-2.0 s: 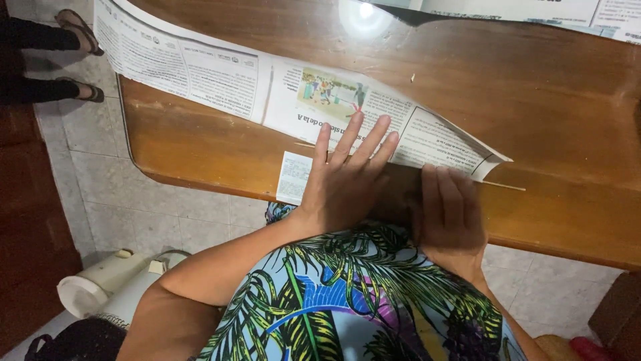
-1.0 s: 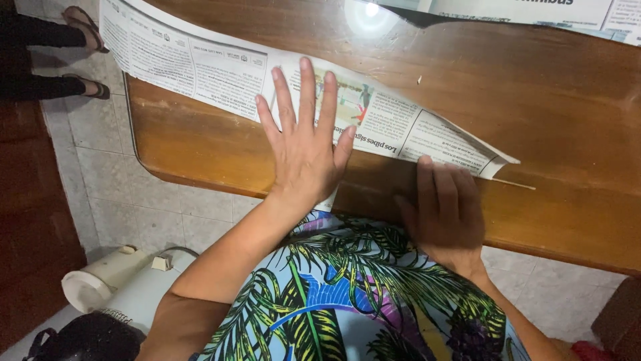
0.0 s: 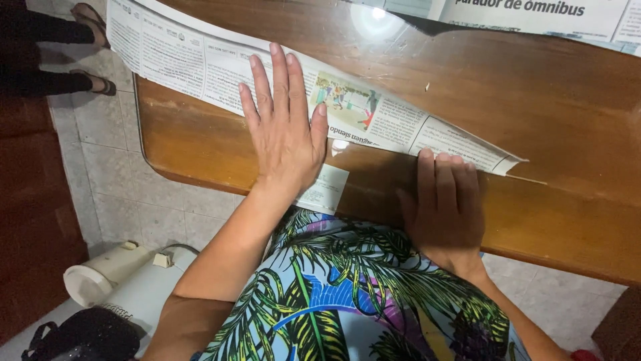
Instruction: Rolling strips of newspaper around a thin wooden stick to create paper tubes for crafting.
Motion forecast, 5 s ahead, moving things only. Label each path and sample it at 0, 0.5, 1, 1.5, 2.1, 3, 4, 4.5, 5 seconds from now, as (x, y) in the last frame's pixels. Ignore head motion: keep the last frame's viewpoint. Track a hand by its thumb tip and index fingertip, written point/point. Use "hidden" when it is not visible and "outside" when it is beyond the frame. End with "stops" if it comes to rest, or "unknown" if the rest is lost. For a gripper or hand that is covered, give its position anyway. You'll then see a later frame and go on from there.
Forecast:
newspaper strip for a paper tube: (312, 96) (311, 94) (310, 92) (310, 87) (306, 85) (291, 80) (288, 72) (257, 35) outside
thin wooden stick: (426, 158) (430, 153) (432, 149) (434, 141) (434, 133) (431, 125) (435, 126) (439, 127) hidden
left hand: (321, 104)/(291, 58) (315, 99)/(282, 53) (298, 91)/(276, 45) (290, 85)/(267, 39) (273, 78)/(246, 36) (245, 76)/(221, 34) (289, 93)/(278, 88) (242, 24)/(242, 14) (160, 1)/outside
right hand: (399, 190)/(425, 155) (398, 184)/(423, 150) (392, 180)/(420, 143) (383, 178)/(421, 132) (381, 171)/(418, 126) (363, 166)/(402, 119) (399, 120)/(393, 107) (400, 93)/(391, 85) (351, 102)/(329, 87)

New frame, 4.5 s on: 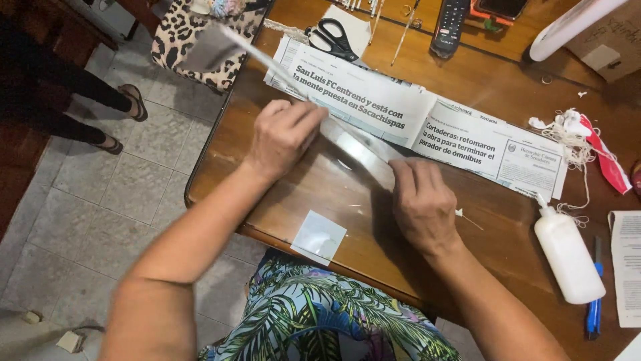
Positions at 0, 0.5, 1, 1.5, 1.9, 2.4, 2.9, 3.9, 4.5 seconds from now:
newspaper strip for a paper tube: (330, 125) (330, 75) (336, 75) (322, 75) (336, 78) (325, 81) (324, 80) (327, 74) (318, 80)
left hand: (322, 119)/(325, 115) (326, 100)/(292, 77) (358, 115)/(333, 85) (330, 98)/(298, 60) (340, 108)/(305, 55) (322, 95)/(275, 43) (326, 99)/(281, 45) (341, 105)/(299, 60) (314, 96)/(299, 90)
right hand: (401, 168)/(396, 164) (388, 157)/(379, 149) (390, 159)/(385, 156) (405, 180)/(401, 171) (396, 191)/(400, 182) (429, 205)/(429, 201) (440, 208)/(426, 234) (465, 195)/(452, 210) (513, 192)/(522, 186)

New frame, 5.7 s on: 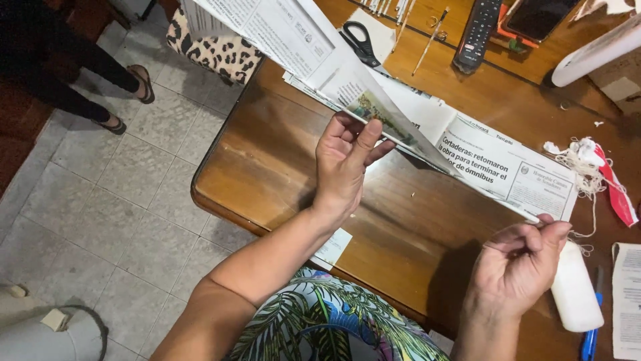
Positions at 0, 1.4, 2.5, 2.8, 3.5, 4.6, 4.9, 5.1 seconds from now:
newspaper strip for a paper tube: (366, 105) (388, 123) (381, 126) (387, 139) (418, 142) (452, 144) (458, 150) (450, 152)
left hand: (374, 126)/(366, 126) (381, 135)/(384, 145) (373, 137)/(372, 151) (379, 145)/(378, 150) (412, 198)/(423, 198) (435, 213)/(437, 207) (441, 216)/(445, 205) (435, 212)/(435, 208)
right hand: (564, 226)/(558, 228) (590, 239)/(574, 237) (605, 255)/(610, 248) (613, 262)/(607, 271) (602, 207)/(537, 174) unknown

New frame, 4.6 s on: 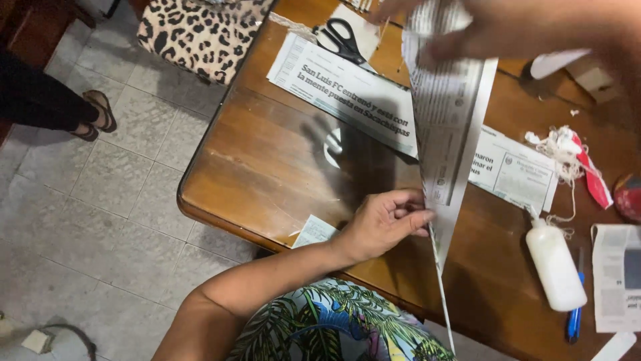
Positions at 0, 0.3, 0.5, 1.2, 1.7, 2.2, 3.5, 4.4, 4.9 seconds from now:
newspaper strip for a paper tube: (446, 145) (452, 152) (444, 154) (358, 130) (348, 124) (357, 134) (363, 135) (372, 131) (378, 139)
thin wooden stick: hidden hidden hidden (481, 230) (506, 243) (524, 238) hidden hidden hidden
left hand: (432, 215)/(434, 209) (439, 218)/(441, 206) (433, 214)/(432, 210) (341, 120)/(340, 118) (341, 124)/(338, 121) (361, 143)/(353, 136) (382, 147)/(373, 147) (370, 140)/(365, 137) (350, 122)/(358, 125)

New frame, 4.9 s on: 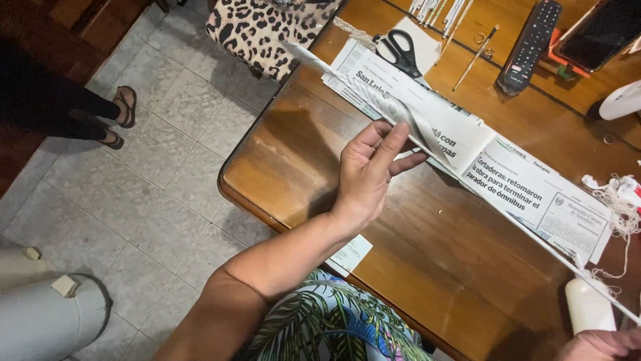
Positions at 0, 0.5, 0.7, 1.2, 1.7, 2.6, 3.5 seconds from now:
newspaper strip for a paper tube: (426, 148) (429, 143) (427, 142) (390, 199) (390, 202) (399, 177) (430, 185)
left hand: (400, 127)/(407, 131) (402, 139)/(394, 134) (401, 134)/(391, 127) (371, 181)/(368, 170) (376, 189)/(368, 169) (370, 154)/(369, 158) (372, 140)/(374, 141)

